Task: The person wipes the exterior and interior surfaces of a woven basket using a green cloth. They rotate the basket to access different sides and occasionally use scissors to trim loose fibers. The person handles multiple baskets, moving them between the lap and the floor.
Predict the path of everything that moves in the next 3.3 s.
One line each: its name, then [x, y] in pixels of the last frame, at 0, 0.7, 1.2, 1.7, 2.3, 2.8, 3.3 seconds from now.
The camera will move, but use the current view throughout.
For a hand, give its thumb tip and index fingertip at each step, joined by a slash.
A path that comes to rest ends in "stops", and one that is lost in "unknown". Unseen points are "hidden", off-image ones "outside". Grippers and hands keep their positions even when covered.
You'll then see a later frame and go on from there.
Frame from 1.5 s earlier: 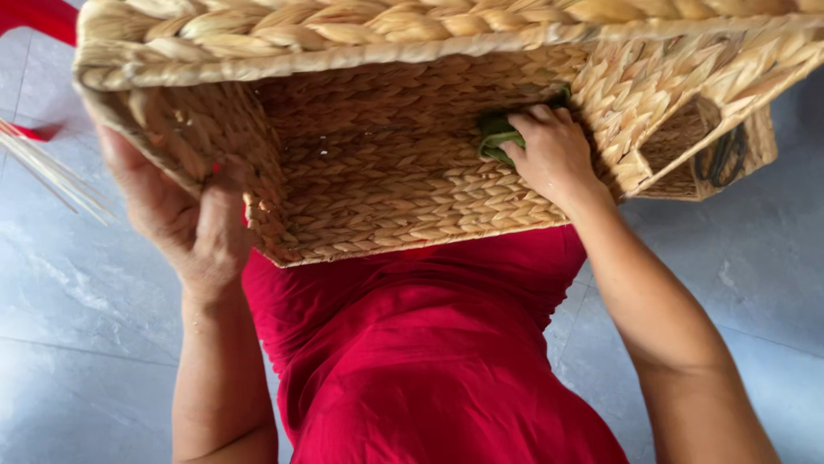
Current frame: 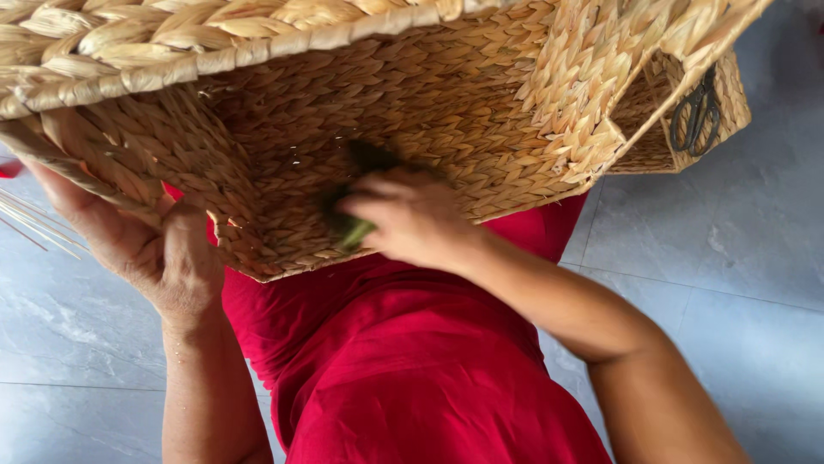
large rectangular woven basket: [380, 116] [378, 132] [377, 130] [377, 133] [375, 135] [376, 133] [377, 126]
green cloth: [360, 193] [328, 221] [517, 147] stops
black scissors: [697, 116] [697, 116] [697, 116] [697, 116] [697, 98] [698, 90] [701, 104]
left hand: [191, 219]/[50, 177] [201, 224]/[73, 181] [199, 221]/[65, 179] [190, 227]/[54, 192] [175, 232]/[37, 199] [172, 253]/[66, 216] [168, 229]/[34, 188]
right hand: [367, 226]/[350, 208] [308, 254]/[273, 223] [510, 145]/[505, 102] [427, 136]/[445, 143] [688, 94]/[678, 76] [678, 115]/[700, 104] [693, 118]/[705, 111]

